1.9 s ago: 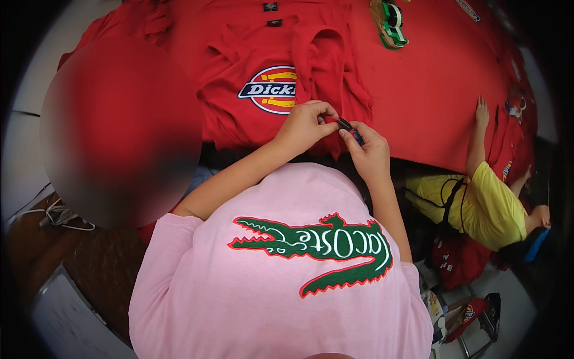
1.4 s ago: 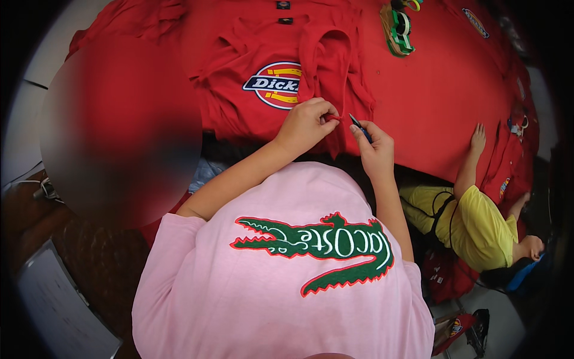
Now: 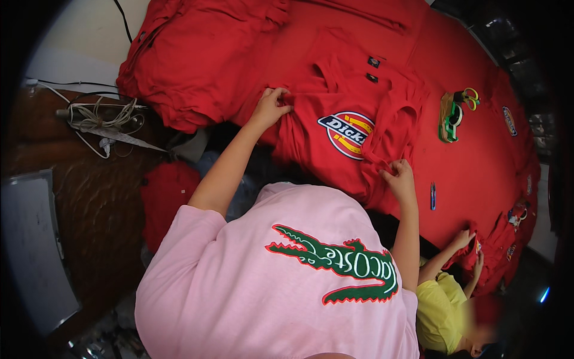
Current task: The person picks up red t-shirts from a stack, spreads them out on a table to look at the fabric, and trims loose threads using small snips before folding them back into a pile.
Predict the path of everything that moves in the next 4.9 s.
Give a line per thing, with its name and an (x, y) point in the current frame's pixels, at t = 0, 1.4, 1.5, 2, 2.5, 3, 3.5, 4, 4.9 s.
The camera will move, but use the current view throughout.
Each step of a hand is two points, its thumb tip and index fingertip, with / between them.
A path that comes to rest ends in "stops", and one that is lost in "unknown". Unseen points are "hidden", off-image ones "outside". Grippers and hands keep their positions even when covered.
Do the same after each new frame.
red sleeveless shirt with Dickies logo: (348, 130) (360, 83) (377, 47) outside (339, 121) stops
left hand: (291, 109)/(286, 95) (177, 34)/(165, 26) (185, 0)/outside outside (252, 102)/(247, 90) (266, 95)/(261, 79) (303, 52)/(305, 40) (330, 78)/(335, 57) (260, 128)/(251, 104)
right hand: (382, 173)/(391, 170) (493, 195)/(498, 186) (520, 175)/(525, 163) (537, 111)/(537, 100) (408, 181)/(413, 176) (413, 171)/(423, 165) (387, 107)/(400, 93) (397, 94)/(407, 82) (377, 192)/(387, 177)

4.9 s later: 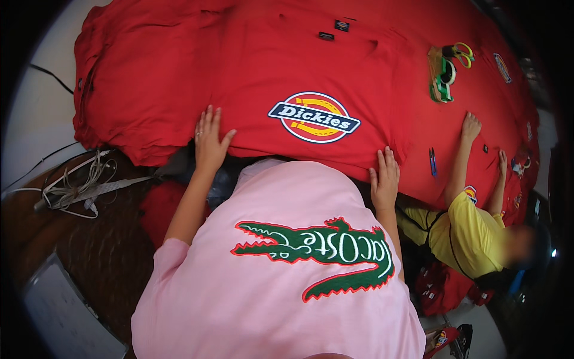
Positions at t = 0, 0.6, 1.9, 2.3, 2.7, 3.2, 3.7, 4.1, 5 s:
red sleeveless shirt with Dickies logo: (314, 108) (315, 107) (314, 107) (320, 107) (342, 99) outside hidden (441, 17) (441, 17)
left hand: (232, 130)/(216, 108) (200, 122)/(202, 128) (215, 116)/(219, 123) (211, 102)/(216, 106) (188, 94)/(200, 93) unknown
right hand: (372, 168)/(381, 151) (394, 170)/(395, 180) (391, 158)/(385, 157) (405, 150)/(398, 144) (441, 156)/(433, 136) unknown

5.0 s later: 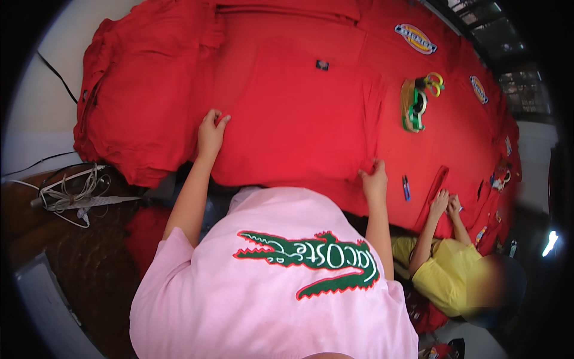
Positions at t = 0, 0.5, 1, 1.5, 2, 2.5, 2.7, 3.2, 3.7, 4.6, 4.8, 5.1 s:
small blue thread snips: (406, 188) (406, 188) (404, 187) (377, 152) (377, 153) (377, 153) (377, 153) (377, 153) (377, 153) (389, 155) (376, 178) (378, 178)
plain red sleeveless shirt: (336, 191) (336, 191) hidden hidden hidden (303, 215) (302, 209) (348, 254) (300, 161) (327, 167) (315, 160) (309, 156)
left hand: (227, 117)/(219, 117) (224, 122)/(216, 119) (211, 121)/(205, 123) (224, 126)/(211, 116) (232, 137)/(217, 122) (233, 138)/(219, 123) (231, 139)/(216, 126) (229, 136)/(218, 130) (219, 138)/(216, 136) (297, 148)/(299, 137) (296, 114)/(294, 116) (277, 104)/(276, 107)
right hand: (360, 168)/(369, 161) (387, 220)/(393, 217) (400, 191)/(401, 191) (370, 158)/(382, 148) (315, 224)/(317, 220) (290, 205)/(291, 200) (300, 208)/(302, 204) (419, 286)/(410, 277) (328, 149)/(328, 134) (384, 156)/(386, 152) (371, 171)/(372, 171) (366, 177)/(369, 177)

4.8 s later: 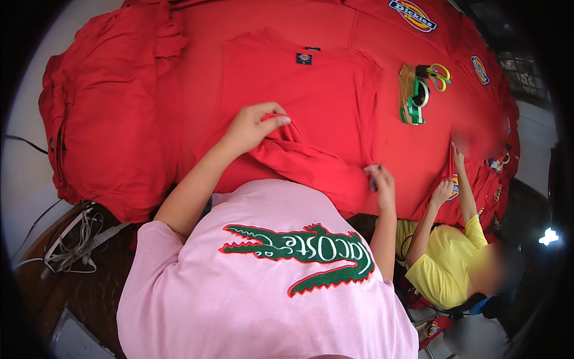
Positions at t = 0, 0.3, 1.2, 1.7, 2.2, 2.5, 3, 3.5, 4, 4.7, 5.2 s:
small blue thread snips: (374, 180) (377, 188) (321, 210) (338, 233) (393, 267) (354, 276) (354, 231) (382, 126) (374, 112) (350, 136) (349, 137)
plain red sleeveless shirt: (309, 166) (304, 170) (292, 201) (272, 246) (277, 308) (246, 326) (303, 168) (300, 154) (304, 148) (305, 164) (302, 168)
left hand: (286, 122)/(284, 123) (263, 117)/(262, 118) (299, 231)/(312, 194) (195, 339)/(164, 264) (126, 346)/(110, 308) outside/(110, 353) (283, 153)/(284, 138) (246, 130)/(231, 111) (309, 97)/(311, 84) (333, 122)/(336, 117) (331, 127)/(335, 122)
right hand: (369, 172)/(370, 172) (364, 187)/(367, 186) (301, 222)/(290, 197) (325, 236)/(325, 220) (381, 262)/(378, 255) (341, 277)/(337, 275) (347, 231)/(349, 232) (367, 121)/(369, 118) (367, 113)/(370, 108) (343, 140)/(351, 132) (342, 140)/(349, 133)

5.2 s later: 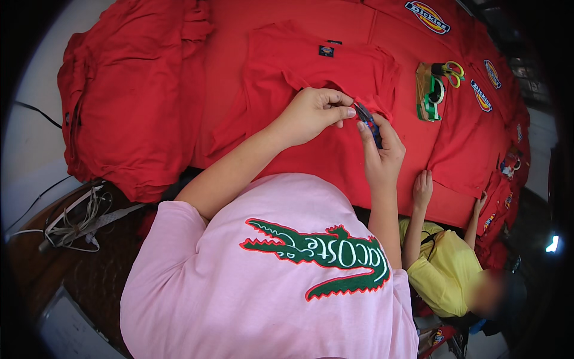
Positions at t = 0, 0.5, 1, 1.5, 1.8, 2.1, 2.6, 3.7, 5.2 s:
small blue thread snips: (369, 122) (367, 121) (412, 117) (373, 131) (369, 126) (386, 124) (421, 102) (394, 159) (446, 240)
plain red sleeveless shirt: (323, 151) (321, 152) (325, 146) (326, 153) (326, 151) (319, 156) (318, 139) (309, 150) (276, 266)
left hand: (352, 111)/(355, 107) (347, 110)/(350, 108) (347, 108)/(347, 108) (354, 102)/(352, 111) (351, 104)/(354, 110) (355, 106)/(356, 111) (270, 73)/(247, 66) (239, 168)/(229, 163) (153, 259)/(138, 238)
right hand: (362, 125)/(369, 118) (359, 122)/(363, 117) (404, 125)/(398, 120) (365, 133)/(370, 128) (364, 128)/(369, 125) (371, 122)/(371, 118) (398, 98)/(401, 93) (391, 158)/(395, 153) (429, 234)/(429, 222)

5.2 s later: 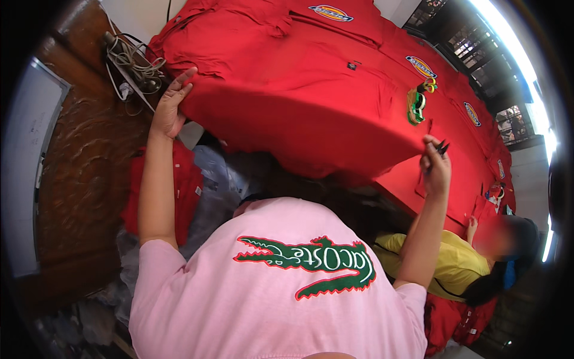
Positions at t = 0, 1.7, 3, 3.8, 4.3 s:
small blue thread snips: (440, 149) hidden hidden (227, 81) hidden
plain red sleeveless shirt: (305, 130) (278, 101) (230, 182) (183, 142) (140, 176)
left hand: (196, 92)/(202, 71) (140, 127)/(138, 117) (201, 151)/(212, 140) (125, 150)/(128, 139) (107, 201)/(108, 187)
right hand: (426, 145)/(423, 136) (416, 30)/(412, 28) (261, 143)/(241, 130) (216, 96)/(221, 90) (171, 192)/(160, 193)

